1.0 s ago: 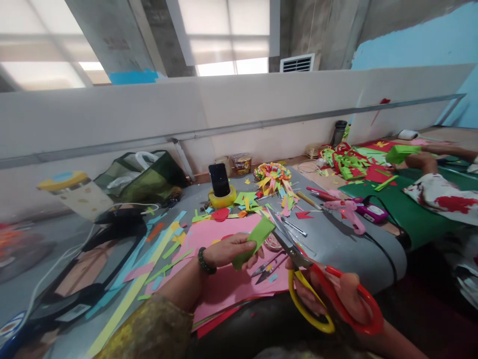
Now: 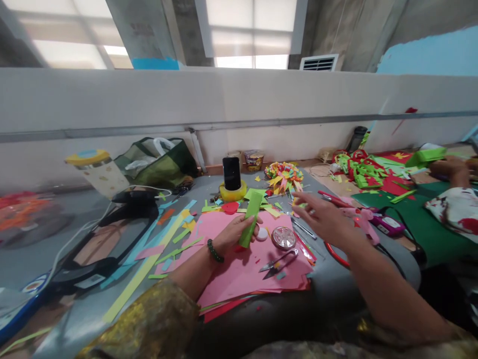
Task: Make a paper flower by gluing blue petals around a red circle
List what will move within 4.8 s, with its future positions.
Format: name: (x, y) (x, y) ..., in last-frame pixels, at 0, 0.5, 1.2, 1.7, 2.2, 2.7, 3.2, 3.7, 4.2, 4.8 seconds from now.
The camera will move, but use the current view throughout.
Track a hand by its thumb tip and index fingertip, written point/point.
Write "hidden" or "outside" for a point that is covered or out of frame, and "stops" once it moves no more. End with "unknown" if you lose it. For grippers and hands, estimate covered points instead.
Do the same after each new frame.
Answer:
green paper strip: (251, 216) (254, 224) (251, 216) (246, 227) (246, 230) (246, 230) (250, 228) (252, 229) (250, 220) (243, 213)
large red and yellow scissors: (334, 250) (334, 250) (334, 250) (334, 250) (334, 250) (334, 250) (334, 250) (334, 250) (334, 250) (331, 236)
left hand: (260, 217)/(259, 224) (261, 221)/(263, 230) (258, 219)/(258, 224) (246, 204)/(257, 222) (248, 207)/(255, 224) (253, 210)/(253, 224) (256, 208)/(255, 230) (262, 219)/(259, 237) (255, 216)/(256, 226) (247, 209)/(249, 218)
right hand: (292, 209)/(287, 198) (249, 209)/(251, 206) (251, 211)/(252, 210) (252, 216)/(248, 222) (248, 221)/(250, 226) (253, 224)/(247, 229) (250, 221)/(250, 212) (254, 219)/(256, 210) (298, 217)/(294, 210) (342, 251)/(335, 232)

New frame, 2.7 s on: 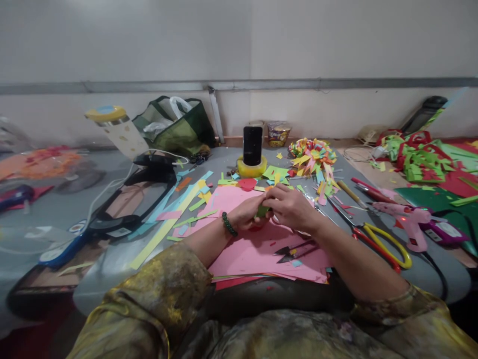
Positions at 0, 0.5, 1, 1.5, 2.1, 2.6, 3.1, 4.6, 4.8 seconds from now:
green paper strip: (263, 210) (269, 209) (271, 211) (269, 201) (262, 193) (261, 192) (269, 196) (267, 200) (269, 202)
large red and yellow scissors: (364, 231) (364, 231) (364, 231) (364, 231) (359, 232) (397, 289) (355, 275) (362, 236) (360, 228)
left hand: (273, 190)/(271, 206) (279, 190)/(273, 212) (284, 202)/(276, 220) (277, 198)/(275, 208) (268, 188)/(269, 199) (266, 187)/(269, 195) (272, 195)/(272, 205) (273, 200)/(270, 207) (279, 201)/(272, 212)
right hand: (272, 206)/(264, 210) (269, 202)/(269, 192) (274, 201)/(276, 191) (329, 208)/(324, 197) (369, 250)/(365, 228) (420, 293)/(328, 280) (377, 265)/(296, 269) (356, 236)/(358, 226) (357, 230)/(355, 225)

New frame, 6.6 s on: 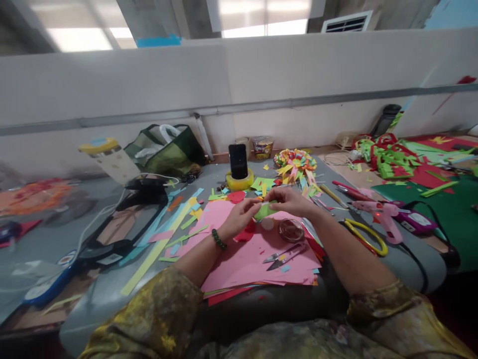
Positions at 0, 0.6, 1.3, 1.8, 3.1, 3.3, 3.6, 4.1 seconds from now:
green paper strip: (264, 210) (245, 197) (242, 197) (242, 196) (217, 215) (213, 219) stops
small white round cap: (267, 223) (267, 223) (254, 212) hidden hidden hidden hidden hidden
long pale yellow paper strip: (160, 244) (160, 244) (160, 244) (160, 244) (160, 244) (160, 244) (160, 244) (156, 224)
left hand: (263, 206)/(261, 208) (250, 197)/(246, 207) (248, 197)/(242, 205) (247, 196)/(241, 204) (217, 216)/(214, 219) (196, 218)/(191, 219) (175, 228)/(170, 229) (164, 214)/(161, 221)
right hand: (269, 207)/(266, 203) (267, 217)/(266, 211) (256, 210)/(253, 205) (274, 189)/(272, 190) (261, 204)/(261, 206) (263, 205)/(263, 208) stops

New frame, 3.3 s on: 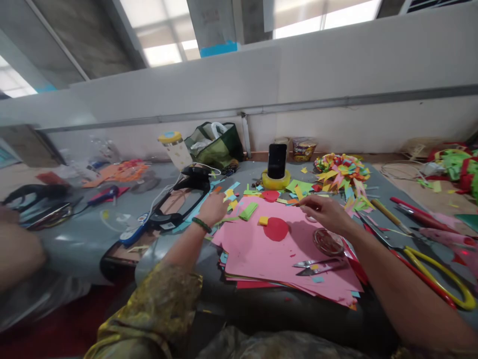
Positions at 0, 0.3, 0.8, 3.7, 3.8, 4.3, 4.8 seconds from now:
light blue paper strips: (228, 190) (228, 190) (228, 190) (214, 191) (216, 183) (181, 138) (282, 186)
long pale yellow paper strip: (203, 223) (203, 223) (203, 205) (216, 210) stops
left hand: (232, 208)/(228, 207) (214, 212)/(211, 212) (207, 199)/(205, 204) (215, 194)/(211, 195) (207, 188)/(208, 187) (171, 148)/(181, 147) (270, 190)/(271, 188)
right hand: (299, 208)/(298, 211) (299, 209)/(299, 212) (300, 210)/(299, 213) (287, 217)/(288, 216) (288, 216)/(289, 216) (311, 188)/(310, 189) (303, 203)/(278, 207)

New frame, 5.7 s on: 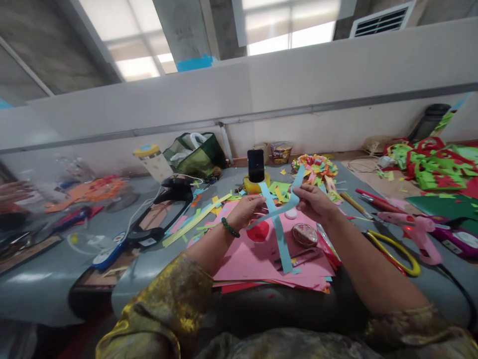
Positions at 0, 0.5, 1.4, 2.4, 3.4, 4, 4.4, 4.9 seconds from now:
light blue paper strips: (276, 212) (275, 231) (268, 241) (267, 237) (275, 234) (287, 212) (285, 210) (271, 242)
left hand: (271, 200)/(265, 205) (276, 204)/(271, 212) (274, 200)/(279, 211) (285, 219)/(287, 229) (290, 227)/(286, 238) (282, 221)/(284, 233) (282, 227)/(284, 239) (283, 211)/(289, 218)
right hand: (291, 190)/(291, 195) (269, 213)/(267, 208) (262, 218)/(277, 228) (280, 194)/(285, 189) (296, 182)/(304, 178) (314, 174)/(324, 172) (313, 169)/(325, 170) (276, 199)/(282, 195)

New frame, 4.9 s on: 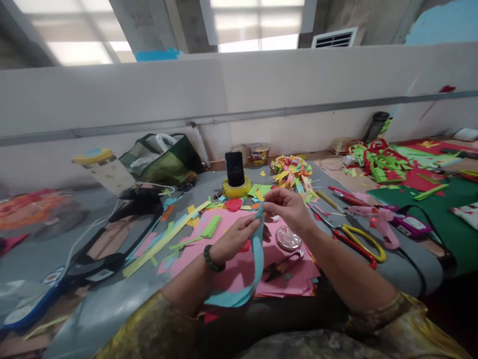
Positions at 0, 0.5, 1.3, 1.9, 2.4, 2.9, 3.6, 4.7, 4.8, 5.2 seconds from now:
light blue paper strips: (258, 254) (249, 262) (252, 260) (268, 223) (241, 217) (238, 219) (238, 222) (253, 225) (245, 217) (238, 213)
left hand: (268, 218)/(274, 224) (268, 218)/(269, 224) (270, 220)/(273, 229) (272, 233)/(273, 236) (241, 197)/(252, 211) (246, 205)/(246, 209) (251, 207)/(247, 210) (263, 220)/(261, 227) (254, 212)/(254, 217) (247, 210)/(245, 212)
right hand: (260, 207)/(265, 200) (259, 209)/(263, 198) (261, 204)/(264, 197) (286, 175)/(293, 178) (246, 236)/(239, 243) (244, 240)/(238, 251) (252, 241)/(236, 243) (254, 206)/(257, 198) (252, 209)/(256, 198) (240, 244)/(237, 216)

